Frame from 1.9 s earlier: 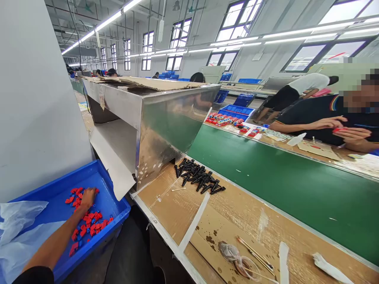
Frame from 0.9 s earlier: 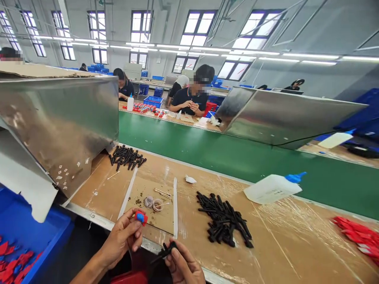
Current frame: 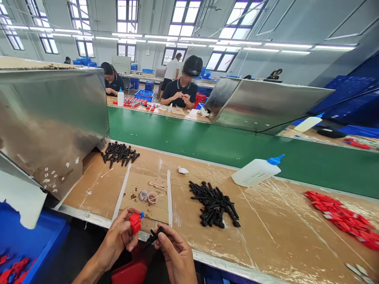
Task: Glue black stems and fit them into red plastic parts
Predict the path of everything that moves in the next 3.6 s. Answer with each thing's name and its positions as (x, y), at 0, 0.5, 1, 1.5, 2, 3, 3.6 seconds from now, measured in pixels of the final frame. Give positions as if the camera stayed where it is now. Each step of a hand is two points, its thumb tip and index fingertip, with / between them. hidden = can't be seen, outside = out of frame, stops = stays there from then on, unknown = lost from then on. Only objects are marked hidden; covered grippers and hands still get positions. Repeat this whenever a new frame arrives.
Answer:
red and blue plastic part: (136, 222) (138, 222) (144, 222) (150, 231) (160, 241) (177, 248) (179, 238)
black plastic stem: (153, 237) (149, 238) (146, 237) (143, 252) (149, 249) (167, 253) (173, 253)
left hand: (132, 220)/(140, 214) (133, 211)/(136, 226) (141, 215)/(143, 226) (148, 223)/(145, 232) (155, 228)/(159, 240) (165, 258)/(171, 236) (173, 248)/(174, 261)
right hand: (160, 234)/(159, 225) (149, 238)/(150, 230) (146, 239)/(147, 231) (146, 246)/(152, 235) (154, 265)/(156, 229) (167, 262)/(174, 233) (180, 249)/(180, 228)

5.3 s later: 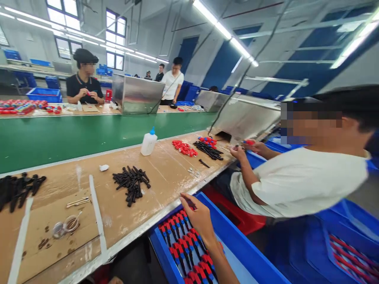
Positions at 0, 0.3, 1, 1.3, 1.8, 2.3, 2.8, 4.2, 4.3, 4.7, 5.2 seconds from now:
black plastic stem: hidden (151, 187) (78, 274) outside (52, 270) stops
wooden cotton swab: (78, 216) (78, 216) (78, 216) (78, 216) (76, 224) (84, 220) (87, 222) (73, 245) (73, 244) (71, 247) (70, 249)
right hand: (182, 199)/(181, 195) (147, 188)/(148, 187) unknown

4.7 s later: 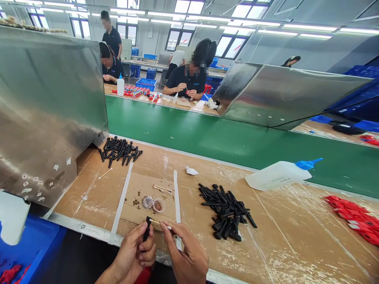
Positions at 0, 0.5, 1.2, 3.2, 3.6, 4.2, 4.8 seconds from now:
black plastic stem: (146, 229) (147, 229) (145, 231) hidden outside outside (154, 267)
wooden cotton swab: (160, 224) (160, 225) (165, 204) stops
red and blue plastic part: hidden hidden hidden hidden outside (153, 254) (156, 252)
left hand: (146, 221)/(151, 234) (146, 221)/(152, 234) (143, 224)/(149, 236) outside (63, 280)/(67, 268) (154, 247)/(159, 251) (155, 245)/(159, 239)
right hand: (164, 229)/(163, 225) (164, 229)/(162, 226) (169, 208)/(171, 199) unknown

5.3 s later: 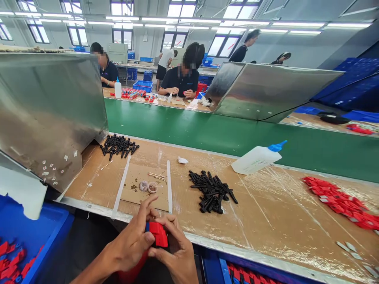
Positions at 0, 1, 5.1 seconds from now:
black plastic stem: (152, 242) (163, 233) hidden
red and blue plastic part: (158, 234) (173, 229) hidden
left hand: (151, 232)/(156, 197) (164, 239)/(171, 225) (139, 211)/(146, 221)
right hand: (150, 252)/(157, 221) (166, 240)/(170, 218) unknown

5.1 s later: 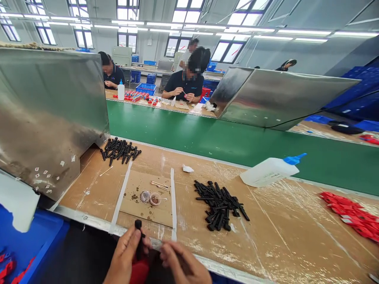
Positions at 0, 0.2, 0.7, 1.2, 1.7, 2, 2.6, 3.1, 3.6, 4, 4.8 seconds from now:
wooden cotton swab: (162, 199) (162, 199) (162, 196) (164, 198) (165, 206) (159, 211) (158, 212) (157, 214) (156, 213) (156, 214) (160, 197)
black plastic stem: (139, 236) (137, 225) (143, 219) (144, 217) (144, 217) (144, 217) (145, 217) (144, 217) (144, 217) (145, 218) (140, 219)
left hand: (141, 229)/(148, 240) (137, 219)/(142, 233) (143, 213)/(146, 225) (144, 212)/(147, 224) (144, 212)/(148, 224) (144, 211)/(148, 223) (144, 211)/(148, 223) (144, 211)/(148, 224) (144, 211)/(148, 225) (144, 212)/(148, 225) (140, 211)/(144, 226)

